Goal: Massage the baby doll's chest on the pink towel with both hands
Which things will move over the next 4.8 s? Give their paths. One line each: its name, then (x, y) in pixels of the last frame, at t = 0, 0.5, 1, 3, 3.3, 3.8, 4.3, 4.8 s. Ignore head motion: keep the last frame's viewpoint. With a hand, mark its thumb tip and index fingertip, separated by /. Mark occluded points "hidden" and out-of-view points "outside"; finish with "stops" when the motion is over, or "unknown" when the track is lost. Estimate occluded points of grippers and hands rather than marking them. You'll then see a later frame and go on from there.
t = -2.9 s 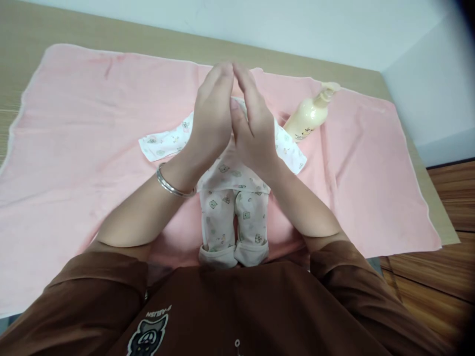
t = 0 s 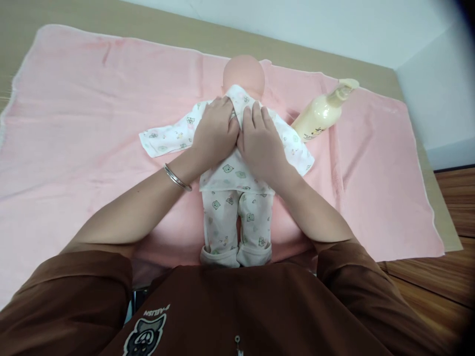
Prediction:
left hand: (240, 115)/(243, 112) (241, 121)/(243, 120) (242, 130)/(244, 112) (237, 111)/(232, 117) (246, 118)/(229, 128) (231, 114)/(224, 120) (235, 113)/(228, 122) (237, 114)/(235, 115)
right hand: (242, 128)/(246, 106) (247, 119)/(254, 105) (257, 110)/(256, 114) (243, 118)/(244, 122) (245, 114)/(253, 116) (241, 116)/(244, 124) (243, 120)/(247, 119) (246, 114)/(250, 121)

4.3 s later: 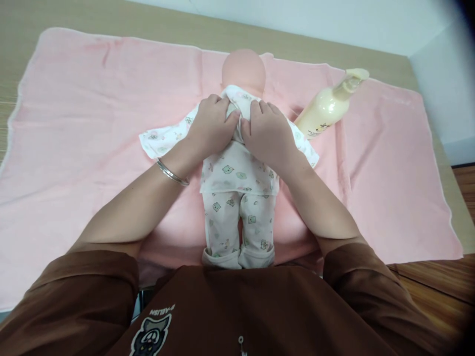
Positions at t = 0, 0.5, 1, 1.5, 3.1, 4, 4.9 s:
left hand: (236, 110)/(228, 120) (238, 112)/(236, 113) (235, 112)/(233, 110) (235, 114)/(229, 113) (235, 117)/(226, 125) (236, 115)/(235, 126) (232, 114)/(232, 106)

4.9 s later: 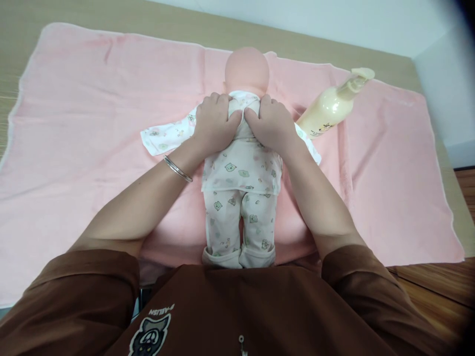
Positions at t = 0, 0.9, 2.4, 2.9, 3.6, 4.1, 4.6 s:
left hand: (234, 113)/(235, 105) (237, 111)/(234, 105) (236, 112)/(232, 121) (247, 117)/(232, 124) (241, 110)/(235, 101) (238, 105)/(238, 104) (235, 107)/(237, 106)
right hand: (245, 107)/(255, 113) (246, 107)/(257, 112) (248, 121)/(247, 125) (250, 110)/(258, 111) (245, 106)/(257, 111) (251, 115)/(248, 94) (251, 113)/(245, 86)

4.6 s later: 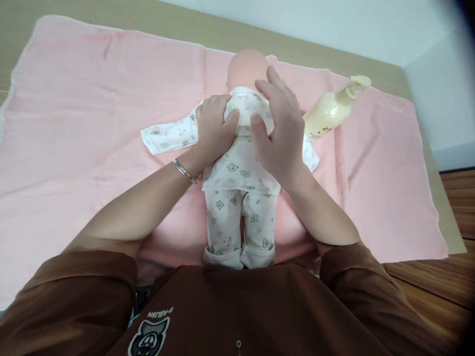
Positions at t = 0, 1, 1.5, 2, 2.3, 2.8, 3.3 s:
left hand: (238, 108)/(239, 107) (240, 108)/(236, 113) (278, 82)/(287, 72) (337, 19)/(379, 23) (324, 28)/(360, 43) outside (269, 5)/(341, 4)
right hand: (254, 115)/(248, 88) (243, 129)/(246, 103) (352, 73)/(342, 36) (350, 47)/(322, 66) (343, 50)/(319, 77) (330, 58)/(326, 79) unknown

